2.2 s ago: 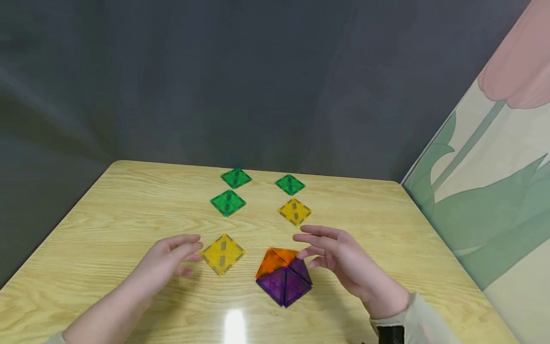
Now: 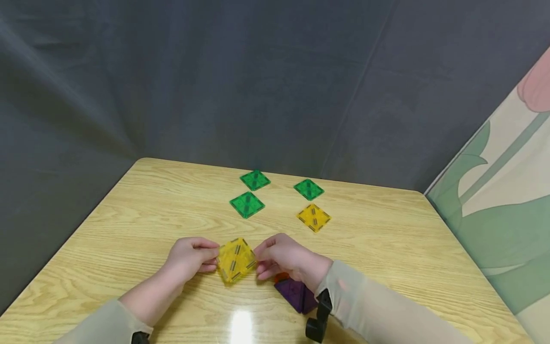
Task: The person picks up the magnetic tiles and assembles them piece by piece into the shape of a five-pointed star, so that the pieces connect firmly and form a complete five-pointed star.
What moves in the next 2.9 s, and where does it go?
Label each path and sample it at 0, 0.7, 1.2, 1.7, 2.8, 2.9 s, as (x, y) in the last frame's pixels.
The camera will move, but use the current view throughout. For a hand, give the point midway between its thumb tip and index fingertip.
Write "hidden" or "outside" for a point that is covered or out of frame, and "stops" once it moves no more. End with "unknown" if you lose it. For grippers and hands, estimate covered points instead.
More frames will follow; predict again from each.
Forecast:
yellow magnetic tile diamond: (236, 261) (299, 242) (307, 248) (304, 251) stops
left hand: (226, 250) (285, 239) (296, 245) (297, 246) (270, 225) unknown
right hand: (260, 255) (321, 245) (328, 252) (326, 253) (330, 230) unknown

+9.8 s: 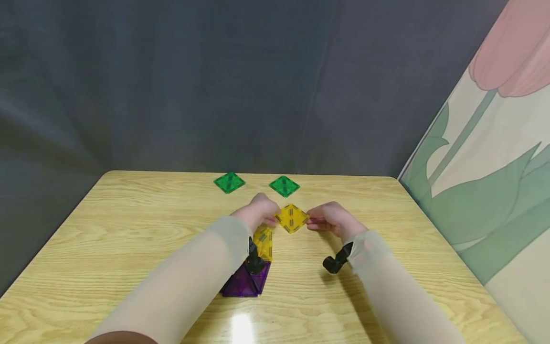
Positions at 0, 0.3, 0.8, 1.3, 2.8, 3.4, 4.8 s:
yellow magnetic tile diamond: (291, 218) (291, 221) (288, 215) (267, 264) (256, 277) (250, 263) (250, 263)
left hand: (281, 207) (281, 212) (279, 210) (260, 266) (238, 278) (211, 243) unknown
right hand: (314, 214) (312, 216) (313, 216) (290, 254) (283, 255) (293, 250) unknown

